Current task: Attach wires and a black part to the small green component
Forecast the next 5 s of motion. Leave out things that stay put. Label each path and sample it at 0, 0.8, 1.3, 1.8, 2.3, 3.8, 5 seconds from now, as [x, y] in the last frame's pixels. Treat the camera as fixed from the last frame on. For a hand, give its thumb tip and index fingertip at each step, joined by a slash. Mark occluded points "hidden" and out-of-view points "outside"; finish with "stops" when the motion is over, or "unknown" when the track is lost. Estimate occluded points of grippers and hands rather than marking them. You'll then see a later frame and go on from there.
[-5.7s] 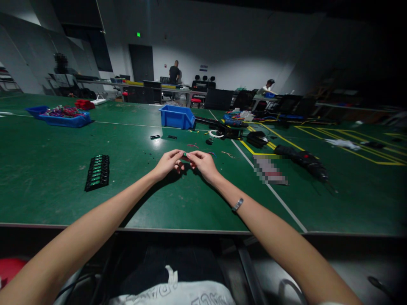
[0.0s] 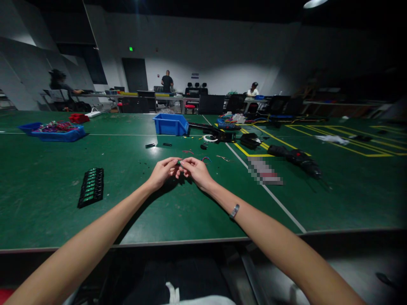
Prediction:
left hand: [178, 161]/[183, 160] [177, 162]/[183, 161] [179, 162]/[184, 163] [179, 162]/[184, 164] [178, 162]/[184, 163] [180, 167]/[185, 163] [181, 170]/[183, 165]

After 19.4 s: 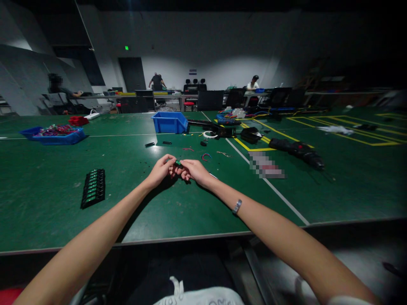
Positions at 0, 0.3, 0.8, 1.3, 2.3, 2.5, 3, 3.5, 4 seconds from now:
left hand: [176, 160]/[176, 161] [175, 157]/[176, 160] [182, 168]/[177, 161] [181, 170]/[183, 159] [181, 176]/[185, 166] [181, 176]/[186, 166] [181, 176]/[186, 166] [178, 174]/[183, 163] [180, 164]/[183, 165]
right hand: [180, 162]/[179, 168] [181, 160]/[179, 165] [180, 160]/[178, 165] [182, 161]/[181, 159] [182, 172]/[180, 171] [182, 171]/[180, 171] [181, 171]/[179, 171] [183, 165]/[180, 162] [182, 166]/[179, 162]

